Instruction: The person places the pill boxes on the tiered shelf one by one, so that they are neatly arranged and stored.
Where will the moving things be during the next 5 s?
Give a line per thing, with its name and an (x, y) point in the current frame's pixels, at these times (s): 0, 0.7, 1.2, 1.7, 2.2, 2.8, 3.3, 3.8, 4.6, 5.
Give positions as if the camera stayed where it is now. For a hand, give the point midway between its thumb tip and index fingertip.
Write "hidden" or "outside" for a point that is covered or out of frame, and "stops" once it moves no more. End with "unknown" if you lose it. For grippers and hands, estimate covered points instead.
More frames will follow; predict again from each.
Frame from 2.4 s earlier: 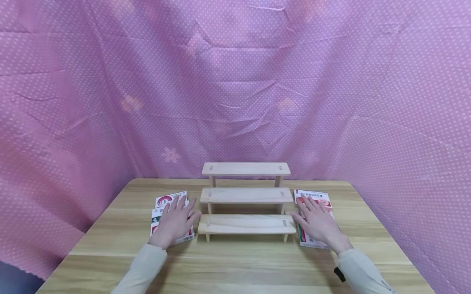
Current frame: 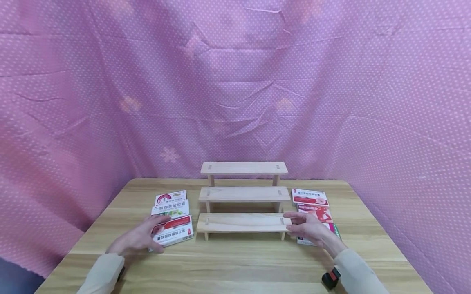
red and white pill box: (171, 231) (174, 213) (177, 203) (186, 191) (201, 179) (219, 173) (229, 171) (240, 170) (250, 168) (255, 166)
left hand: (164, 233) (164, 216) (167, 206) (175, 194) (189, 183) (206, 175) (217, 173) (226, 172) (238, 169) (244, 168)

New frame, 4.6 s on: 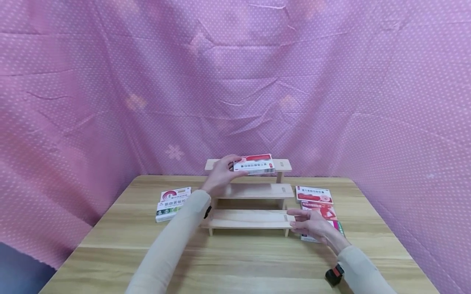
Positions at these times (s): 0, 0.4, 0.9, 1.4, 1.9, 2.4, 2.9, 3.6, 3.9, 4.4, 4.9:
red and white pill box: (254, 165) (259, 163) (263, 161) stops
left hand: (242, 167) (248, 165) (251, 162) (253, 161) (254, 160) (254, 160) (252, 160) (241, 163) (235, 165) (218, 175) (202, 185)

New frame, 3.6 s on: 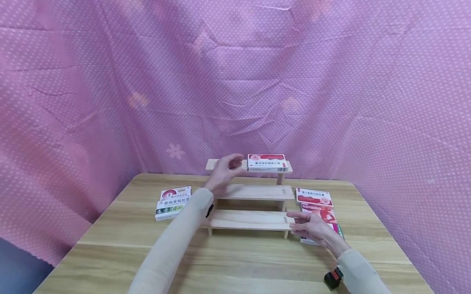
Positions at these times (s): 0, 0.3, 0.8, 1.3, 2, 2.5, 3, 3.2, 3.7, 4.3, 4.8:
white and green pill box: (173, 207) (173, 207) (173, 207) (173, 207) (173, 207) (173, 207) (173, 207) (175, 208) (176, 210) (177, 205) (178, 193)
left hand: (242, 164) (237, 166) (219, 176) (203, 185) (182, 198) (171, 202) (168, 206) (168, 209) (168, 213) (167, 207) (168, 197)

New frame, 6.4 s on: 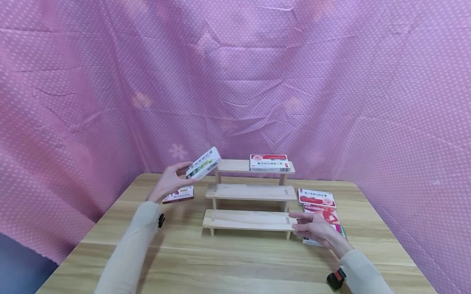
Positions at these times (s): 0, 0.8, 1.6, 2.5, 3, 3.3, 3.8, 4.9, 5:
white and green pill box: (202, 165) (222, 163) (230, 163) stops
left hand: (192, 172) (210, 167) (217, 161) (217, 159) (211, 160) (208, 164) (202, 171) (176, 190) (175, 191)

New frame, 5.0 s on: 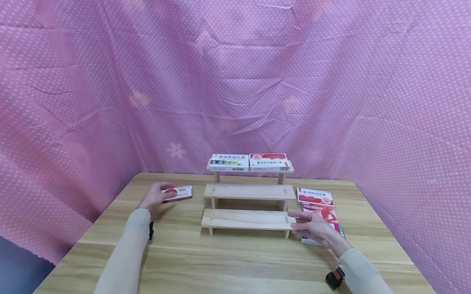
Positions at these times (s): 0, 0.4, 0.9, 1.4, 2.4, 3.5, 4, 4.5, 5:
small white pill box with maroon rings: (177, 194) (178, 193) (179, 194) (181, 199) (188, 191) (210, 191) (216, 190) (224, 190) (226, 189)
left hand: (173, 190) (171, 194) (170, 199) (170, 204) (175, 195) (196, 195) (204, 193) (211, 191) (213, 189)

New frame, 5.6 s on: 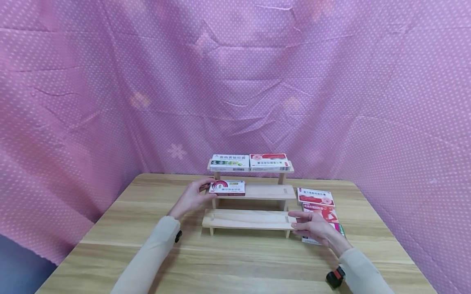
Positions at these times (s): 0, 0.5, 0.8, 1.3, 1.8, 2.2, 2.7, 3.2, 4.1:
left hand: (213, 188) (213, 187) (213, 187) (213, 186) (214, 187) (208, 186) (203, 191) (202, 201) (207, 214)
right hand: (287, 218) (287, 218) (287, 218) (287, 218) (287, 217) (292, 222) (310, 219) (325, 222) (333, 226)

